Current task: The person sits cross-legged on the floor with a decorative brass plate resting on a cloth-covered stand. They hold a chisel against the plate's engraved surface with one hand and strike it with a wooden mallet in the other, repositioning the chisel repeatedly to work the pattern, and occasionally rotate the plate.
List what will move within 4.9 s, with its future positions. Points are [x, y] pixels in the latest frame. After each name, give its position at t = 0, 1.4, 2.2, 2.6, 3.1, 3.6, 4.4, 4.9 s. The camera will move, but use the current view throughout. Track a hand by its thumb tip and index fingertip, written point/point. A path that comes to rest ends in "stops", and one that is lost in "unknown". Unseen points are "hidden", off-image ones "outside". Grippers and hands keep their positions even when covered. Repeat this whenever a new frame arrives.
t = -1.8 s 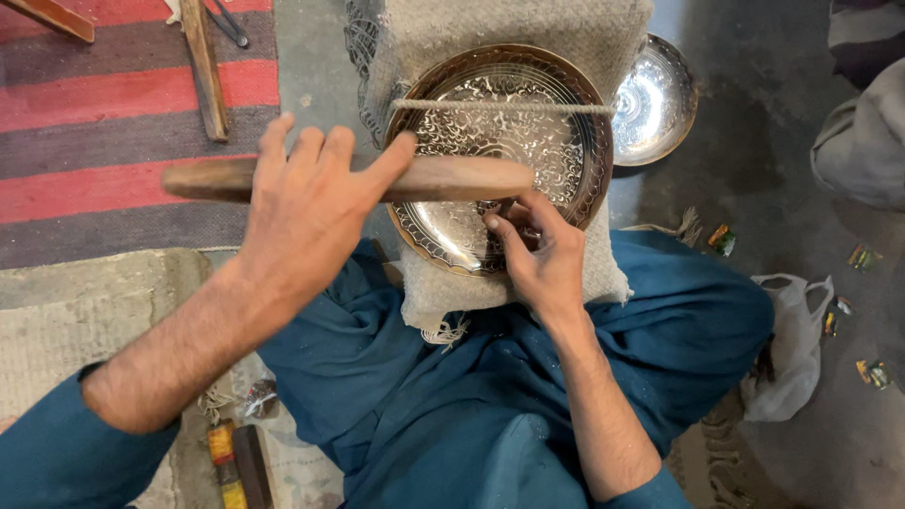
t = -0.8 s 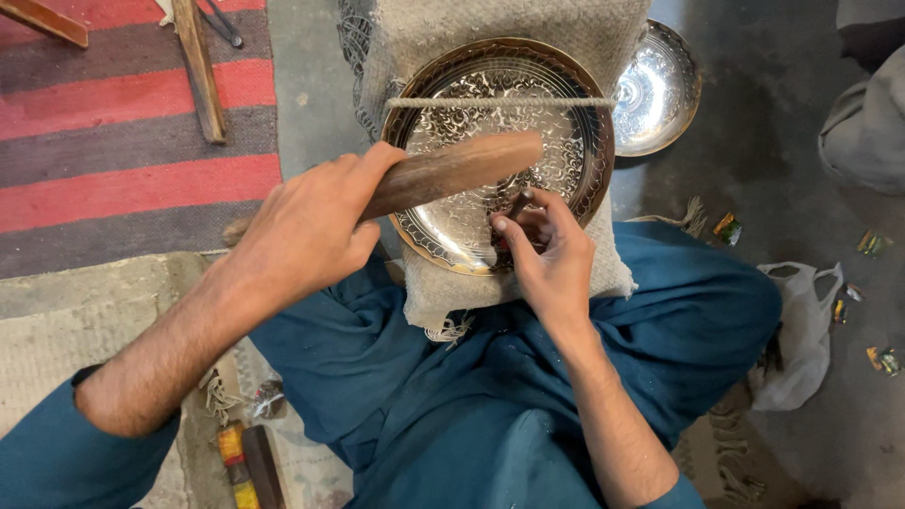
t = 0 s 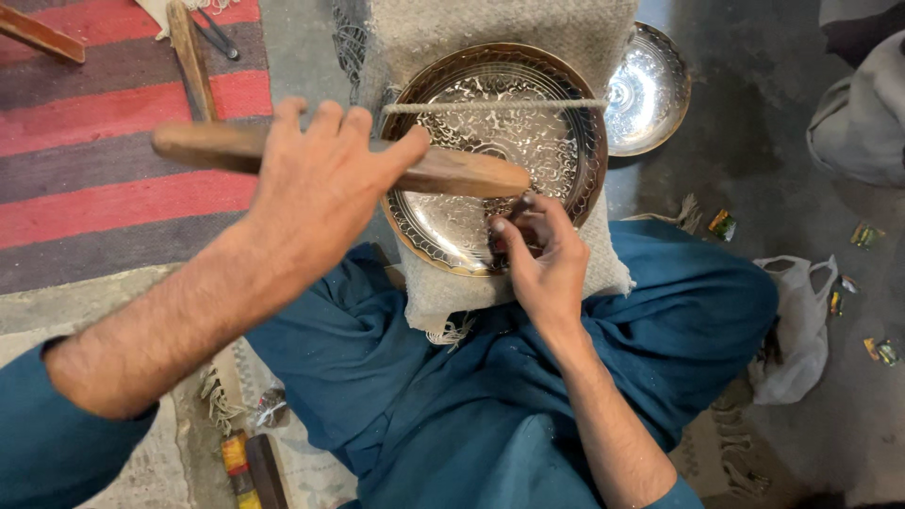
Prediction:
wooden mallet stick: [341, 158] [370, 164] [352, 172] [383, 197] [363, 208] [345, 204] [353, 200] [348, 208]
small metal chisel: [513, 215] [510, 216] [509, 214] [498, 213] [488, 213] stops
left hand: [367, 166]/[420, 122] [367, 171]/[424, 122] [369, 169]/[415, 126] [363, 236]/[370, 170] [351, 246]/[356, 182] [336, 226]/[372, 158] [338, 223]/[373, 155] [339, 212]/[380, 161]
right hand: [500, 221]/[520, 199] [498, 221]/[517, 197] [498, 223]/[517, 198] [493, 229]/[497, 192] [483, 229]/[489, 189] [479, 226]/[489, 196] stops

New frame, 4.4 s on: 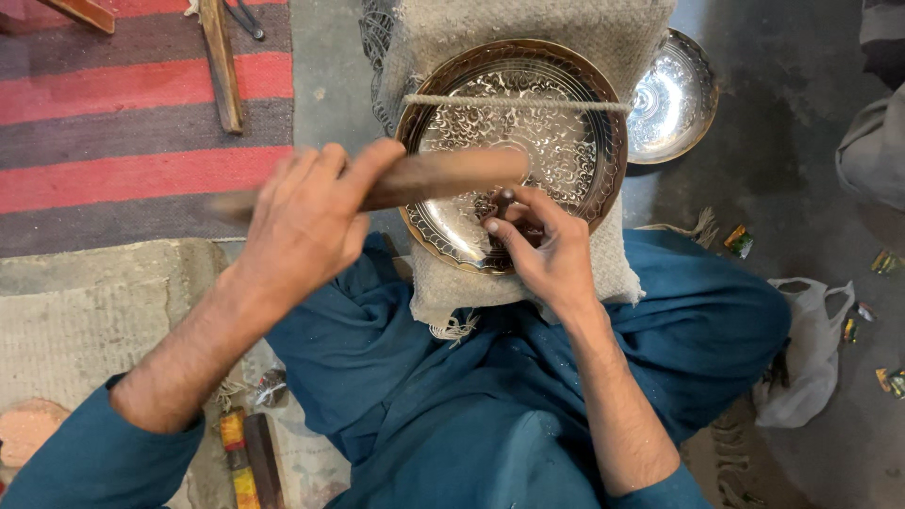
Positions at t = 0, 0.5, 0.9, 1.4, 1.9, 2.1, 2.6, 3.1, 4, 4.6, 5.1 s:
wooden mallet stick: [369, 185] [363, 193] [355, 187] [390, 161] [337, 209] [351, 278] [406, 401] stops
small metal chisel: [501, 211] [502, 218] [500, 215] [501, 207] [510, 198] [568, 200] [628, 146] [638, 150] hidden hidden hidden
large engraved brass plate: [511, 156] [511, 156] [511, 156] [511, 156] [511, 156] [511, 156] [511, 156] [505, 155] [520, 162] stops
left hand: [352, 209]/[392, 142] [353, 198]/[398, 149] [343, 189]/[394, 144] [373, 211]/[382, 119] [327, 218]/[368, 156] [344, 304]/[358, 239] [386, 370]/[395, 347] [440, 242]/[412, 220] [408, 87]/[408, 108] [426, 106]/[433, 121] [485, 154]/[388, 71]
right hand: [492, 226]/[504, 189] [493, 226]/[500, 193] [492, 228]/[498, 194] [491, 223]/[502, 189] [508, 210]/[520, 183] [561, 190]/[569, 178] [602, 131]/[612, 129] [636, 126]/[623, 107] [633, 81]/[625, 109] [587, 124]/[655, 68] [599, 149]/[648, 90]

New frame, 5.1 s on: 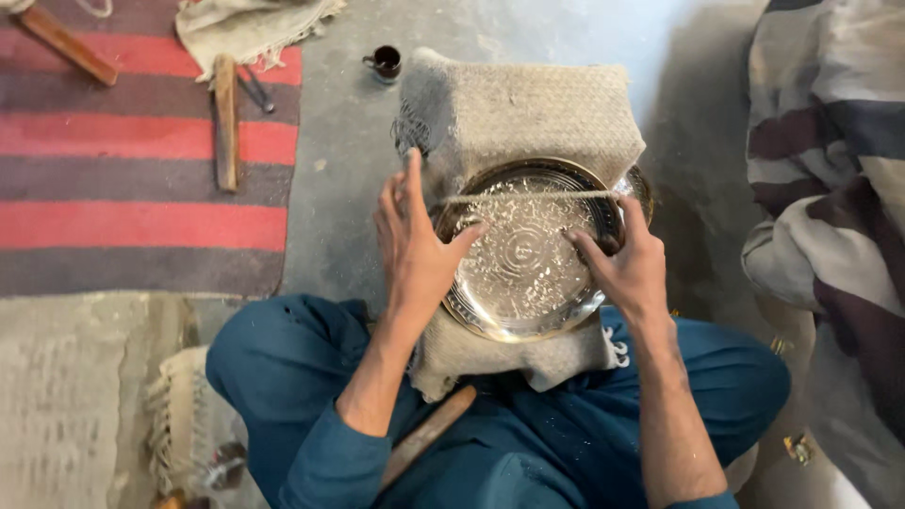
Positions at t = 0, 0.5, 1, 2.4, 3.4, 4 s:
wooden mallet stick: [410, 447] [410, 447] [376, 458] [389, 330] [395, 302] [392, 309]
small metal chisel: hidden [634, 272] [650, 254] [485, 279] stops
left hand: [482, 234]/[411, 160] [362, 360]/[354, 363] [368, 460]/[353, 444] [376, 347]/[370, 299] [374, 319]/[368, 245] [360, 317]/[382, 254]
right hand: [573, 238]/[611, 197] [622, 270]/[631, 271] [648, 254]/[651, 236] [489, 299]/[480, 266] stops

